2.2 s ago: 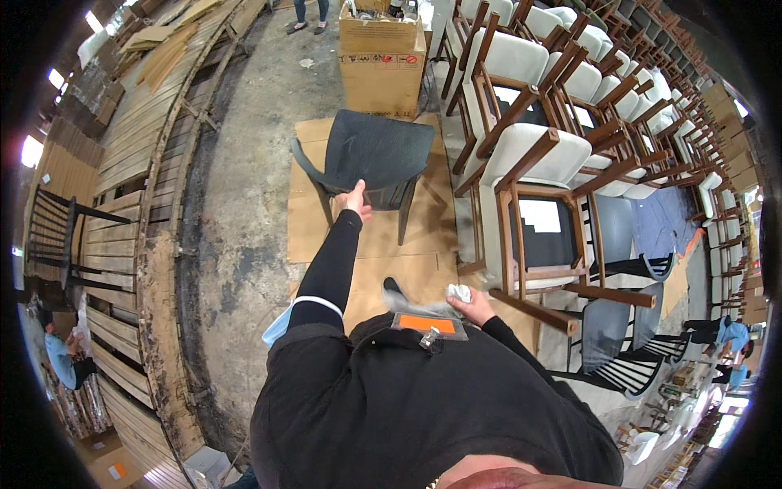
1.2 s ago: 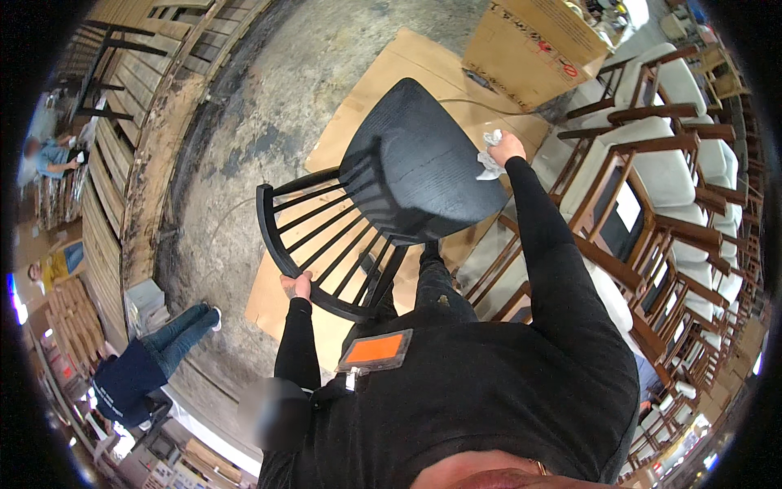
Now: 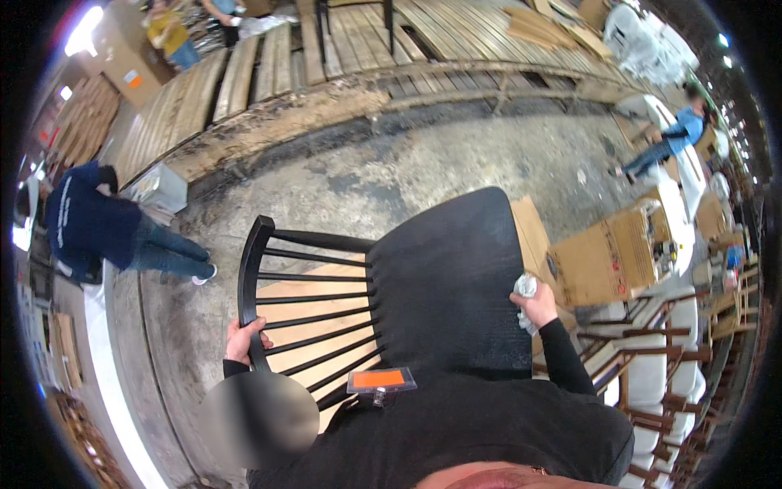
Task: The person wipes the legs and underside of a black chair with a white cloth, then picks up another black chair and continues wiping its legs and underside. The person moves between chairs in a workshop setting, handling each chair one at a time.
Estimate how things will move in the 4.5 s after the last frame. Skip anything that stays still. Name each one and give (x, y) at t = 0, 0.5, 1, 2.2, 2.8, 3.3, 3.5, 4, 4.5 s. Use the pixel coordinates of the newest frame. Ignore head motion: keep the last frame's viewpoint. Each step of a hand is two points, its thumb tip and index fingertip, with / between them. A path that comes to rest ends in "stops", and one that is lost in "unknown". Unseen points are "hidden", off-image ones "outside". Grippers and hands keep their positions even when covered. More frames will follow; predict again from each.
black spindle-back chair: (418, 293) (391, 356) (277, 430) (112, 453) hidden hidden hidden hidden hidden
white cloth: (525, 296) (496, 276) (331, 304) (86, 378) hidden hidden hidden hidden hidden
left hand: (264, 320)/(258, 320) (285, 464)/(278, 467) outside outside outside (120, 452)/(123, 447) (117, 439)/(121, 435) (112, 424)/(118, 421) (94, 421)/(93, 416)
right hand: (513, 296)/(520, 292) (482, 279)/(484, 272) (318, 314)/(322, 306) (91, 387)/(89, 383) unknown

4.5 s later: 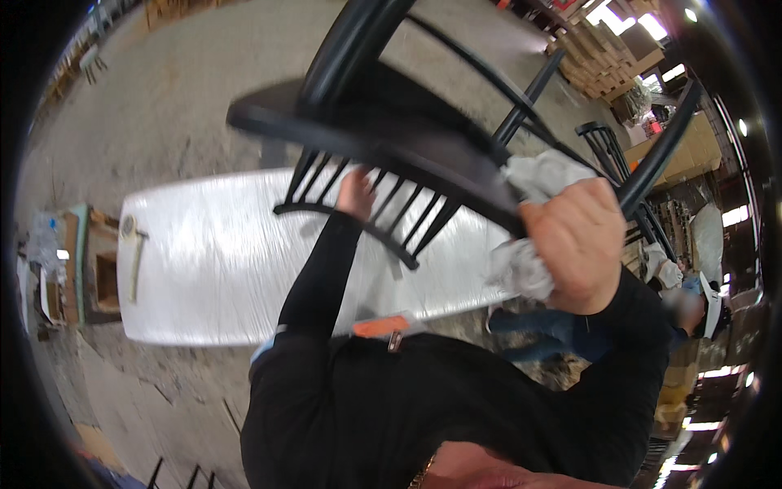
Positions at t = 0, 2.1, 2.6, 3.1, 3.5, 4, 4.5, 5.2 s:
black spindle-back chair: (397, 134) (551, 228) (646, 287) (642, 415) (624, 425) (604, 360) (557, 338) (537, 337)
white cloth: (533, 214) (667, 184) (682, 248) (649, 358) (625, 388) (609, 357) (570, 385) (585, 332)
right hand: (534, 249)/(535, 218) (707, 120)/(705, 114) (720, 225)/(725, 218) (674, 342)/(680, 341) (637, 380)/(646, 379) (603, 355)/(618, 353) (559, 386)/(567, 379) (590, 319)/(591, 297)

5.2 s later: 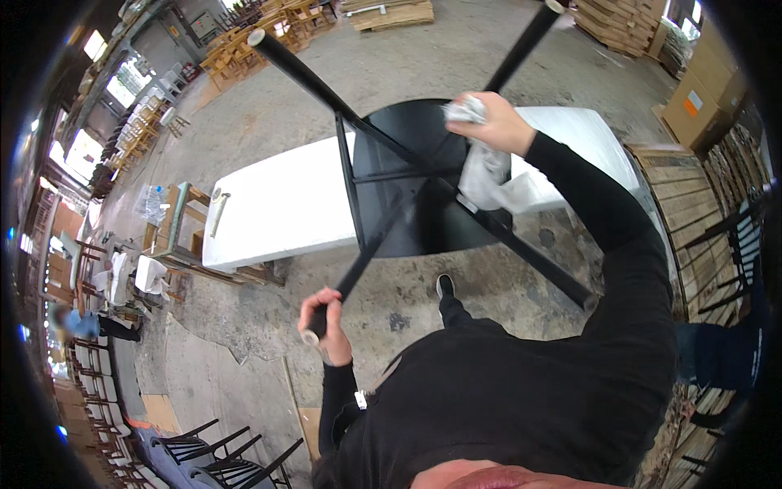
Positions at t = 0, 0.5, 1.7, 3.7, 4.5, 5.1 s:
black spindle-back chair: (422, 174) (408, 134) (401, 124) (421, 144) (409, 137) (415, 142)
white cloth: (481, 159) (302, 107) (339, 89) (360, 238) (347, 255) (363, 242)
left hand: (333, 300)/(329, 299) (335, 334)/(327, 333) (360, 253)/(352, 244) (310, 247)/(306, 240) (321, 239)/(306, 209) (337, 239)/(327, 205)
right hand: (448, 128)/(455, 116) (292, 118)/(291, 101) (317, 73)/(311, 58) (366, 216)/(359, 208) (331, 257)/(344, 247) (360, 231)/(345, 236)

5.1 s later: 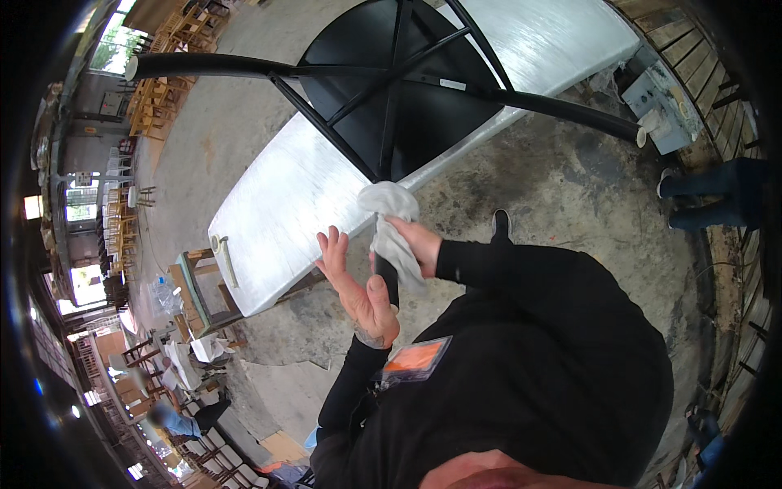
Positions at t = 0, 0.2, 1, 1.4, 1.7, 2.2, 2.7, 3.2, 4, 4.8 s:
black spindle-back chair: (397, 86) (397, 79) (393, 82) (394, 92) (393, 96) (401, 99) (403, 92) (415, 76) (438, 67) (411, 79)
white cloth: (393, 226) (391, 184) (392, 186) (404, 191) (409, 253) (399, 209) (566, 207) (565, 149) (592, 136) (574, 148)
left hand: (376, 276)/(337, 236) (387, 274)/(349, 233) (405, 300)/(404, 301) (427, 311)/(423, 317) (410, 302)/(360, 275) (403, 314)/(341, 274) (418, 292)/(401, 263) (389, 296)/(382, 278) (361, 302)/(364, 292) (372, 301)/(375, 289)
right hand: (383, 217)/(370, 231) (377, 167)/(380, 181) (374, 184)/(373, 190) (383, 179)/(380, 185) (391, 255)/(387, 258) (370, 227)/(382, 227) (585, 267)/(590, 229) (579, 150)/(561, 127) (630, 148)/(610, 134) (553, 126)/(550, 132)

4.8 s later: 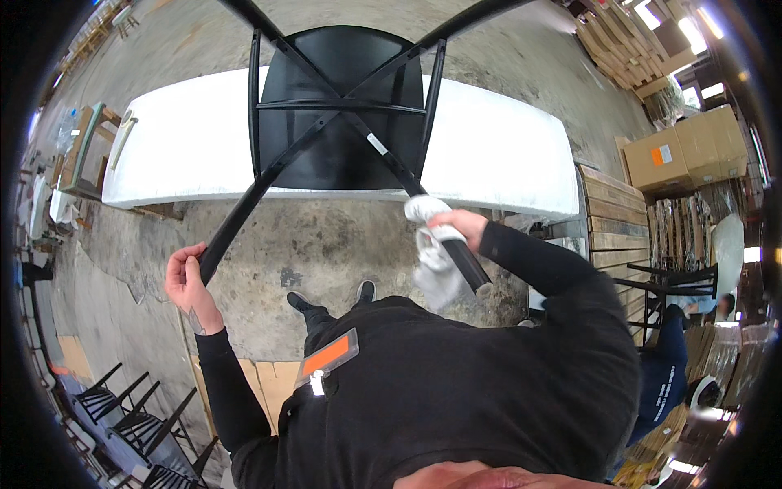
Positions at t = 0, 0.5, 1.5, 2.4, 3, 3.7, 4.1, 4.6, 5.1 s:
black spindle-back chair: (342, 108) (353, 108) (362, 107) (336, 97) (318, 96) (292, 95) (282, 92) (313, 89) (320, 93)
white cloth: (434, 251) (438, 257) (426, 244) (434, 96) (431, 103) (433, 178) (383, 106) (363, 119) (305, 142)
left hand: (187, 256)/(194, 248) (183, 261)/(188, 253) (176, 263)/(180, 256) (198, 267)/(211, 267) (214, 277)/(235, 277) (217, 282)/(236, 272) (219, 281)/(237, 274) (215, 282)/(232, 278) (213, 275)/(229, 276)
right hand: (428, 223)/(423, 226) (450, 247)/(437, 254) (427, 221)/(415, 226) (417, 94)/(448, 88) (423, 120)/(448, 116) (404, 181)/(411, 181) (377, 119)/(409, 109) (336, 123)/(346, 102) (307, 132)/(311, 122)

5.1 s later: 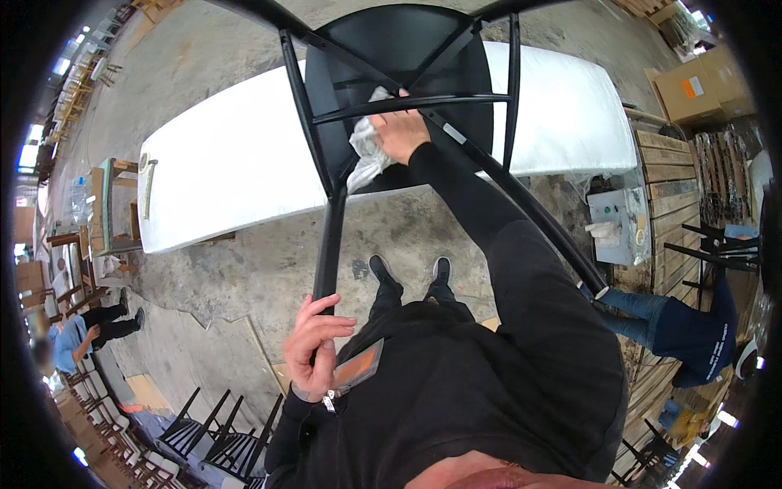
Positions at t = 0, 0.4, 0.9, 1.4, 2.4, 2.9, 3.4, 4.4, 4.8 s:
black spindle-back chair: (400, 98) (388, 95) (400, 96) (427, 96) (434, 116) (437, 118) (441, 119) stops
white cloth: (370, 144) (367, 171) (371, 150) (382, 142) (417, 147) (383, 150) (396, 148) (399, 139) (390, 162)
right hand: (370, 133)/(370, 120) (374, 133)/(372, 129) (380, 139)/(374, 128) (381, 138)/(399, 119) (366, 148)/(373, 133) (346, 162)/(372, 145) (392, 156)/(395, 150) (392, 150)/(395, 140) (367, 174)/(369, 169)

